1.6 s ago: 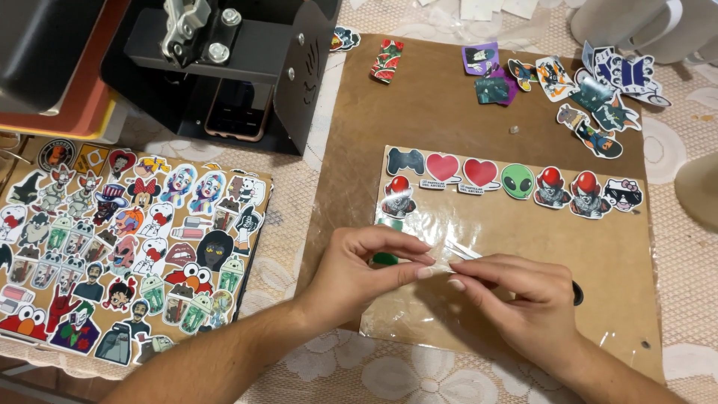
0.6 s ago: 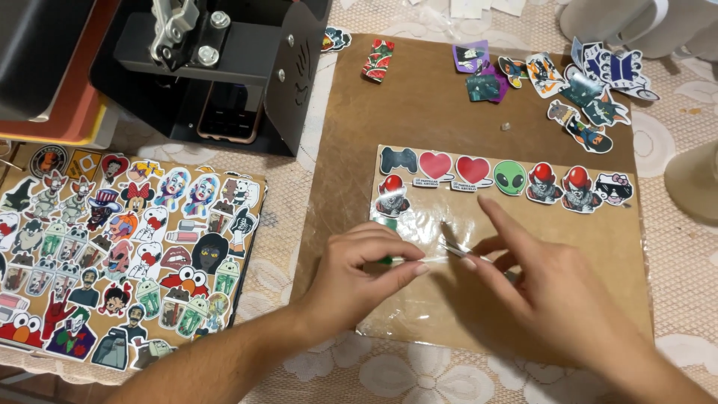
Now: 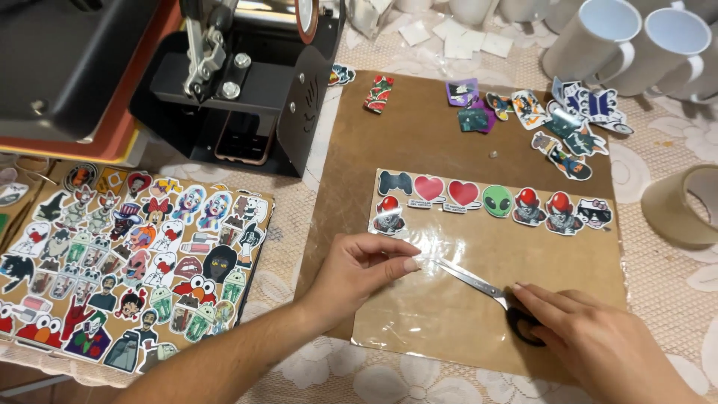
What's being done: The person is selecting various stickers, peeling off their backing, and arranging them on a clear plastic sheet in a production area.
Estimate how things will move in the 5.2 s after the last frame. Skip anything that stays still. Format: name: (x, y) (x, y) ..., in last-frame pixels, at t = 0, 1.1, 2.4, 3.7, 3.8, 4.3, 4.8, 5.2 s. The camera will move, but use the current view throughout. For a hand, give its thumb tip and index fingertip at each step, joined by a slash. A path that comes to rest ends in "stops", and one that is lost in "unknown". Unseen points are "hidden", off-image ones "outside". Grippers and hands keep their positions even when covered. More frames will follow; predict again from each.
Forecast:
black-handled scissors: (499, 296) (536, 328) (487, 295) stops
grey Tom cat sticker: (580, 140) (580, 140) (580, 140) (496, 330) (492, 328) (478, 320) (473, 313) (486, 281)
strip of clear tape: (426, 259) (519, 294) (459, 258) hidden hidden hidden hidden hidden
left hand: (415, 265)/(419, 252) (510, 291)/(512, 284) (440, 265)/(442, 241) (458, 318)/(462, 361) (460, 323)/(470, 373) (464, 329)/(444, 320) (464, 334)/(450, 320) (449, 308)/(436, 263)
right hand: (540, 334)/(516, 289) (490, 345)/(510, 343) (535, 302)/(512, 270) (511, 316)/(499, 316) (510, 316)/(498, 313) (516, 339)/(497, 320) (500, 329)/(485, 323) (479, 285)/(486, 250)

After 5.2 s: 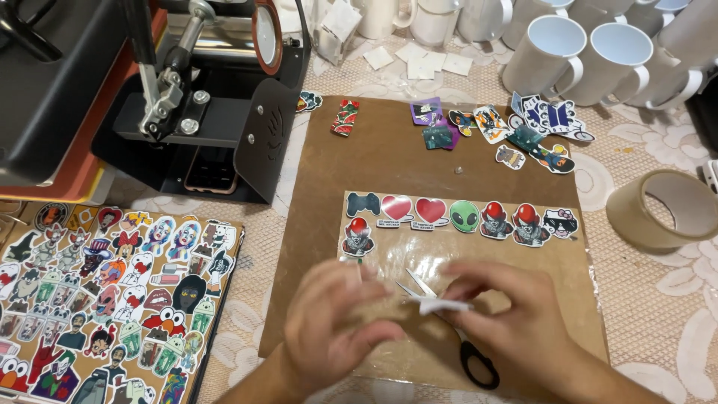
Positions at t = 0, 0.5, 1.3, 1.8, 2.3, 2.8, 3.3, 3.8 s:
black-handled scissors: (449, 321) (449, 321) (449, 321) (449, 321) (449, 321) (449, 321) (457, 328) (481, 322)
grey Tom cat sticker: (443, 304) (421, 243) (392, 248) (393, 252) (389, 247) (386, 247) (394, 254) (394, 254)
left hand: (397, 337)/(386, 291) (377, 290)/(355, 216) (388, 298)/(381, 235) (394, 299)/(384, 239) (399, 307)/(394, 246) (404, 300)/(401, 244) (373, 263)/(368, 223) (401, 270)/(402, 239)
right hand: (438, 308)/(443, 272) (445, 237)/(435, 243) (404, 239)/(412, 206) (404, 241)/(408, 206) (419, 222)/(427, 194) (435, 281)/(432, 248) (494, 354)/(467, 320) (481, 357)/(466, 314)

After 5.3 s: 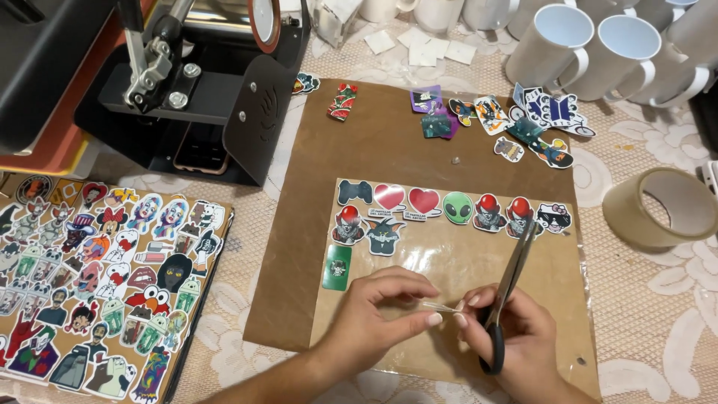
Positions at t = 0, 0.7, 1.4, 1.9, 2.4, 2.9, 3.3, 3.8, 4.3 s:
black-handled scissors: (501, 294) (445, 324) (456, 305) (436, 311) (453, 330) stops
small chubby cat sticker: (508, 149) (508, 149) (508, 149) (508, 149) (508, 149) (507, 156) (462, 226) (434, 330) (430, 341)
strip of clear tape: (442, 307) (430, 297) (417, 289) hidden hidden hidden hidden hidden hidden
left hand: (439, 317)/(441, 296) (424, 301)/(426, 291) (415, 300)/(416, 276) (412, 288)/(424, 285) (356, 263)/(328, 230) (353, 262)/(331, 238) (354, 292)/(314, 260) (380, 400)/(393, 371) (413, 344)/(428, 337)
right hand: (461, 319)/(475, 308) (412, 379)/(431, 344) (429, 329)/(447, 317) (443, 317)/(448, 307) (515, 271)/(507, 247) (510, 164)/(521, 154) (493, 217)/(491, 231) (464, 330)/(452, 324) (471, 349)/(449, 338)

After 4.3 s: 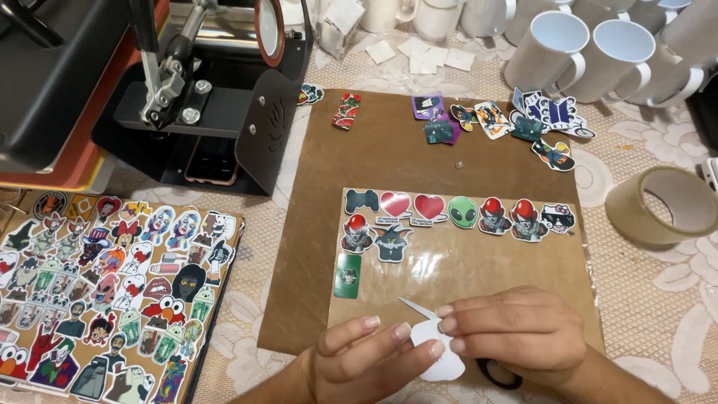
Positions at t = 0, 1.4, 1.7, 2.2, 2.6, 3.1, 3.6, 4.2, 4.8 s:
small chubby cat sticker: (438, 350) (436, 310) (385, 298) (374, 281) (370, 276) stops
masked cartoon boy sticker: (553, 156) (553, 156) (553, 156) (553, 156) (553, 156) (553, 156) (553, 156) (546, 154) (463, 273)
strip of clear tape: hidden hidden hidden hidden hidden hidden hidden (415, 301) (429, 285)
left hand: (421, 353)/(435, 346) (409, 319)/(329, 249) (372, 304)/(314, 229) (385, 327)/(351, 277) (385, 326)/(353, 274) (380, 325)/(366, 280) (387, 326)/(375, 262) (409, 317)/(420, 286) (422, 292)/(445, 273)
right hand: (478, 357)/(456, 346) (439, 318)/(448, 310) (415, 294)/(410, 274) (380, 258)/(381, 237) (376, 254)/(376, 236) (403, 222)/(418, 207) (600, 196)/(608, 194) (552, 165)/(565, 151) (511, 287)/(490, 280)

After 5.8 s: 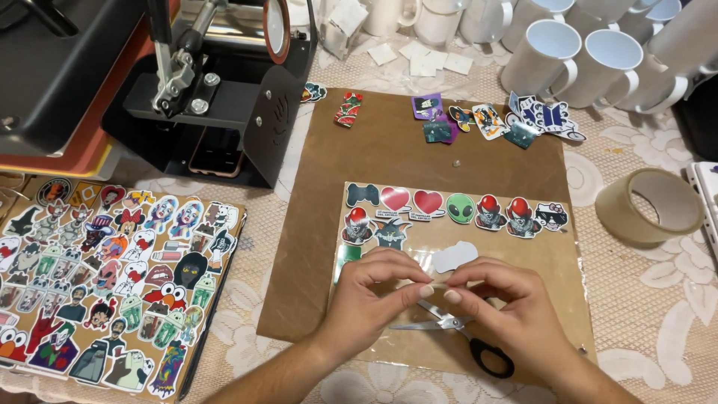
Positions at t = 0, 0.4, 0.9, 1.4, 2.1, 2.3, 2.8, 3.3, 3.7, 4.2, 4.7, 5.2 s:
black-handled scissors: (451, 322) (452, 323) (461, 334) (487, 324) (443, 311) (440, 306) (442, 299) (465, 334) stops
masked cartoon boy sticker: (455, 257) (455, 257) (455, 257) (455, 257) (455, 257) (455, 257) (455, 257) (455, 257) (462, 260) (461, 279) (451, 302) (452, 304)
strip of clear tape: (439, 287) (423, 268) (424, 266) (424, 267) (423, 283) (424, 281) hidden hidden hidden hidden hidden hidden
left hand: (432, 288)/(432, 282) (418, 276)/(423, 266) (411, 271)/(418, 263) (410, 279)/(415, 270) (416, 288)/(421, 282) (416, 286)/(420, 275) (413, 287)/(411, 278) (411, 283)/(395, 254) (421, 297)/(404, 256) (432, 312)/(437, 297) (440, 320)/(445, 310) (446, 354)/(444, 347)
right hand: (448, 294)/(443, 289) (483, 360)/(455, 312) (491, 360)/(461, 323) (461, 376)/(473, 341) (413, 359)/(424, 322) (414, 348)/(427, 324) (444, 302)/(450, 296) (474, 359)/(462, 322) (485, 286)/(456, 232) (469, 275)/(460, 239) (470, 312)/(486, 270) (465, 318)/(483, 280)

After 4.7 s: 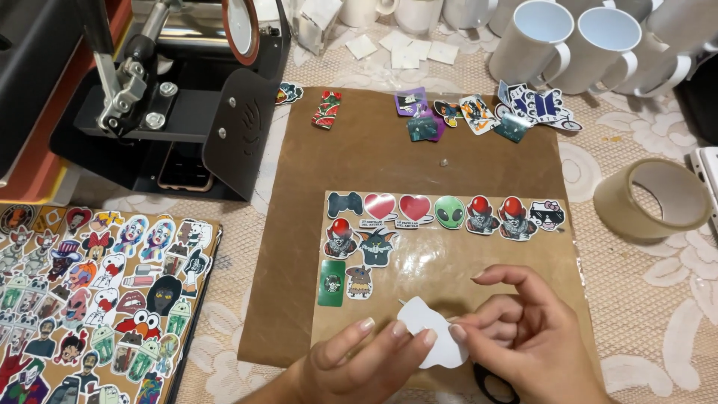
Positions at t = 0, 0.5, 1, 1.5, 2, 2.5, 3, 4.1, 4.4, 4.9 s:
masked cartoon boy sticker: (432, 333) (432, 336) (419, 310) (426, 262) (405, 256) (400, 256) (404, 260) (395, 266) stops
black cartoon duck sticker: (448, 112) (448, 112) (448, 112) (448, 112) (448, 112) (448, 112) (448, 112) (443, 118) (446, 115) (457, 89)
left hand: (424, 347)/(428, 337) (429, 388)/(430, 375) (409, 319)/(339, 238) (410, 310)/(352, 239) (418, 317)/(382, 247) (431, 335)/(400, 254) (430, 341)/(407, 254) (360, 292)/(357, 268) (363, 295)/(358, 265) (367, 295)/(358, 260)
right hand: (460, 330)/(476, 283) (454, 336)/(472, 294) (452, 305)/(438, 289) (441, 241)/(433, 235) (417, 237)/(420, 209) (415, 245)/(421, 218) (416, 246)/(423, 223) (458, 139)/(446, 113) (445, 141)/(444, 105) (476, 93)/(475, 88)

